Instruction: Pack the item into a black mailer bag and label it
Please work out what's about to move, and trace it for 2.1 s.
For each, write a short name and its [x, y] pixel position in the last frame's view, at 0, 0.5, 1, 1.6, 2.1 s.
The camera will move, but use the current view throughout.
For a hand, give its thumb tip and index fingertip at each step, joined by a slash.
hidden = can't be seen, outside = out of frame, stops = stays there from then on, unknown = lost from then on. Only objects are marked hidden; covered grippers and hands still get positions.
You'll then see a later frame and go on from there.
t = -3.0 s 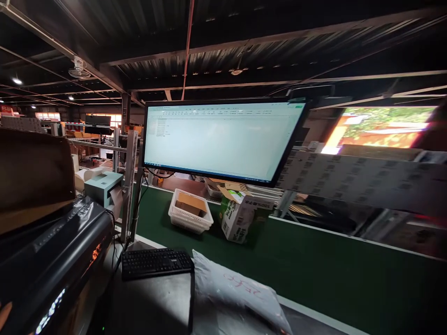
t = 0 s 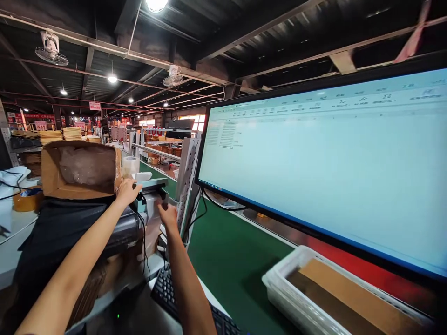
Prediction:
white label paper strip: [154, 219] [172, 224] [175, 233] [191, 259] [182, 254]
left hand: [139, 185]/[137, 181] [139, 183]/[139, 181] [139, 184]/[138, 181] [141, 192]/[140, 186] [151, 188]/[150, 187]
right hand: [156, 201]/[162, 208] [177, 220]/[184, 215] [190, 246]/[196, 238] [219, 286]/[223, 272] [210, 288]/[216, 277]

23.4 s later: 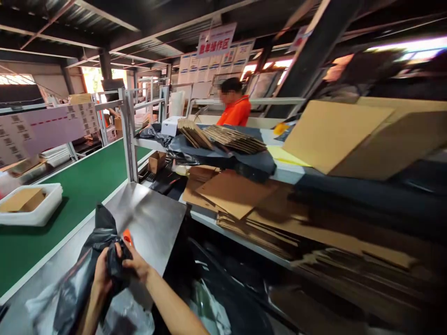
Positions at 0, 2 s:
black mailer bag: [98, 261] [180, 187]
left hand: [116, 245]/[116, 253] [192, 149]/[183, 157]
right hand: [121, 267]/[114, 244] [194, 145]/[186, 142]

